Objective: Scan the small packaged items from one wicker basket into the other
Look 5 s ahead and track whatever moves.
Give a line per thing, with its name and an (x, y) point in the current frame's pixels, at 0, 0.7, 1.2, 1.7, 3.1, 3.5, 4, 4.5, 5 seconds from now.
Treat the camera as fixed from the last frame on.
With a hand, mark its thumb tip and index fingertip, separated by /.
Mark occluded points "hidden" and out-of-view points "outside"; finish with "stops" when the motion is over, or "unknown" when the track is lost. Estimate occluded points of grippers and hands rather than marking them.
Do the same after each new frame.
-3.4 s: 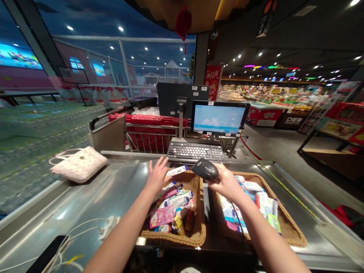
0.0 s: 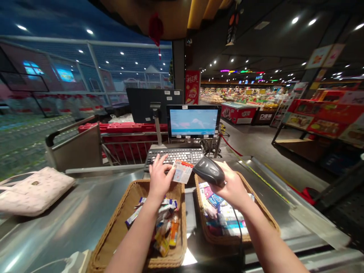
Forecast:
black handheld barcode scanner: (209, 171) (184, 181) (182, 182) (184, 183) (222, 178) (247, 180) (261, 180) (259, 177) (246, 174)
white square sachet with red stripe: (183, 172) (163, 174) (162, 175) (163, 182) (172, 207) (166, 209) stops
white stick pack with purple ends: hidden hidden hidden hidden hidden hidden hidden (225, 191) (214, 182)
left hand: (173, 168)/(174, 172) (152, 171)/(154, 175) (151, 172)/(152, 176) (153, 180)/(154, 185) (176, 198)/(177, 194) (217, 210)/(219, 207) (235, 212)/(237, 215) (226, 203)/(226, 207) (204, 180)/(203, 185)
right hand: (213, 183)/(206, 171) (190, 194)/(182, 185) (189, 197)/(181, 187) (190, 196)/(182, 187) (223, 190)/(221, 180) (247, 193)/(245, 186) (261, 192)/(259, 186) (259, 189)/(257, 184) (247, 186)/(244, 178)

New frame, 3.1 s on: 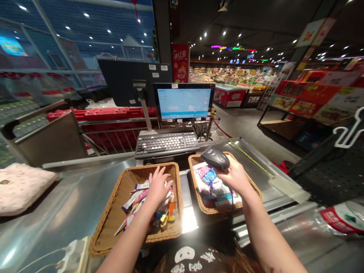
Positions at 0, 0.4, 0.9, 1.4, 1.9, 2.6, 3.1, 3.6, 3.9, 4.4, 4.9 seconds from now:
black handheld barcode scanner: (216, 159) (239, 158) (251, 158) (249, 155) (238, 153) (201, 153) (181, 159) (176, 162) (176, 162) (175, 165) (171, 168)
white stick pack with purple ends: hidden hidden hidden (217, 170) (208, 163) (168, 146) (151, 148) (150, 150) (150, 151) (147, 157) (143, 169)
left hand: (171, 181)/(171, 178) (211, 187)/(212, 185) (226, 187)/(228, 189) (218, 181)/(218, 184) (197, 162)/(197, 166) (153, 151)/(154, 156) (135, 155)/(138, 159) (134, 157)/(136, 161) (133, 158)/(136, 161) (132, 164)/(133, 168) (129, 176)/(132, 179)
right hand: (217, 170)/(214, 161) (238, 170)/(237, 164) (251, 168)/(249, 163) (249, 166)/(247, 161) (238, 164)/(236, 157) (205, 165)/(198, 154) (187, 171)/(180, 163) (183, 173)/(174, 166) (183, 174)/(175, 168) (182, 176)/(174, 170) (177, 179)/(170, 174)

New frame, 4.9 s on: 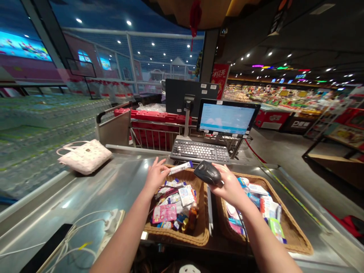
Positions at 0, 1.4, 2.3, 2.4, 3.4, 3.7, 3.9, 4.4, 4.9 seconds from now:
black handheld barcode scanner: (208, 173) (223, 180) (286, 187) (286, 187) (277, 178) (263, 170) (251, 167) (233, 171) (231, 174)
white stick pack with purple ends: (180, 168) (173, 189) hidden hidden hidden hidden hidden hidden hidden
small blue candy packet: (236, 196) (236, 196) (236, 196) (240, 195) (232, 174) (223, 164) (217, 159) (209, 148) (206, 147)
left hand: (169, 170)/(170, 173) (171, 193)/(172, 193) (241, 207)/(243, 196) (239, 203)/(242, 193) (228, 173)/(230, 170) (218, 165)/(220, 162) (211, 161)/(213, 157) (202, 150)/(205, 147) (198, 150)/(201, 146)
right hand: (213, 186)/(207, 179) (224, 192)/(223, 187) (285, 199)/(283, 195) (286, 200)/(283, 193) (275, 191)/(274, 179) (262, 181)/(260, 169) (252, 178)/(249, 166) (237, 184)/(230, 169) (235, 186)/(228, 170)

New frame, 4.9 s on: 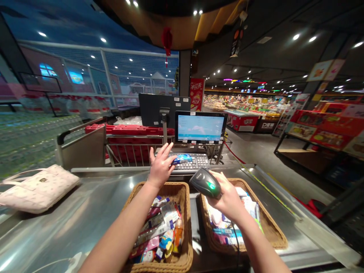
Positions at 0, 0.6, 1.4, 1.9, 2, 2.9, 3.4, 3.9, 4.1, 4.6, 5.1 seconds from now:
black handheld barcode scanner: (206, 184) (197, 189) (185, 202) (184, 203) (185, 203) (261, 193) (267, 190) (261, 188) (257, 188) (244, 181) (220, 176)
small blue candy packet: (183, 159) (172, 174) (159, 226) (152, 249) (153, 257) stops
white stick pack with purple ends: hidden hidden hidden hidden hidden hidden (239, 210) (233, 207) (228, 199) (213, 177) (195, 164)
left hand: (174, 163)/(177, 159) (165, 177)/(167, 173) (149, 228)/(156, 221) (144, 252)/(149, 244) (148, 245)/(152, 236) (234, 220)/(233, 215) (236, 214)/(236, 215) (223, 205)/(225, 202) (217, 198)/(219, 194) (201, 180)/(200, 177) (183, 169)/(183, 166)
right hand: (211, 196)/(202, 180) (203, 202)/(196, 191) (190, 215)/(185, 204) (187, 217)/(182, 204) (189, 216)/(183, 204) (260, 204)/(259, 200) (267, 202)/(265, 197) (261, 200)/(259, 196) (258, 200)/(256, 197) (245, 193)/(243, 186) (223, 189)/(219, 177)

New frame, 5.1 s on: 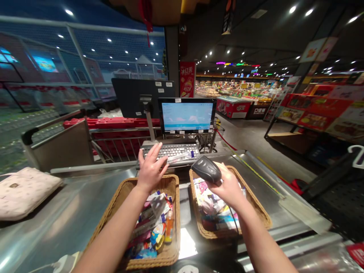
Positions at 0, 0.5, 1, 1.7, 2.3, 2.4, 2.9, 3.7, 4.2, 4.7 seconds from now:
black handheld barcode scanner: (206, 169) (196, 173) (194, 174) (187, 177) (176, 184) (174, 185) (176, 187) (253, 178) (263, 178) (255, 175)
white stick pack with purple ends: (181, 157) (168, 155) (166, 156) (155, 172) (144, 198) (142, 203) (141, 212) hidden hidden hidden
small blue candy tube: (225, 190) (225, 190) (225, 190) (225, 190) (225, 190) (225, 190) (225, 190) (225, 190) (225, 188) (218, 180)
left hand: (167, 164)/(168, 160) (154, 163)/(155, 159) (152, 164)/(153, 160) (144, 183)/(145, 179) (137, 208)/(136, 208) (136, 212)/(136, 209) (138, 217)/(135, 218) (215, 197)/(218, 184) (221, 193)/(221, 188) (214, 183)/(213, 178)
right hand: (209, 182)/(205, 170) (200, 185)/(193, 173) (198, 187)/(191, 174) (192, 190)/(185, 180) (180, 196)/(175, 189) (179, 197)/(173, 191) (179, 200)/(177, 196) (250, 189)/(249, 186) (261, 188)/(259, 183) (253, 185)/(251, 180)

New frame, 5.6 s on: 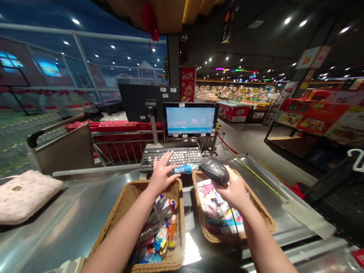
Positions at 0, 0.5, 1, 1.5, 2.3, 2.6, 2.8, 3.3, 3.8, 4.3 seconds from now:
black handheld barcode scanner: (214, 170) (196, 177) (193, 181) (189, 184) (175, 194) (173, 196) (173, 197) (190, 194) (245, 186) (261, 183)
small blue candy tube: (185, 168) (173, 157) (169, 158) (166, 163) (151, 203) (146, 221) (143, 232) (145, 229) hidden hidden
left hand: (179, 173)/(179, 169) (168, 163)/(168, 157) (165, 163)/(164, 158) (162, 169)/(160, 164) (146, 211)/(147, 206) (143, 226)/(144, 220) (140, 236)/(140, 233) (145, 226)/(146, 218) (203, 191)/(201, 181) (221, 180)/(223, 177)
right hand: (215, 182)/(212, 174) (199, 190)/(193, 175) (197, 195)/(189, 178) (194, 198)/(186, 183) (180, 208)/(172, 194) (178, 209)/(171, 198) (177, 210)/(170, 198) (193, 207)/(190, 201) (244, 196)/(242, 192) (261, 192)/(257, 186)

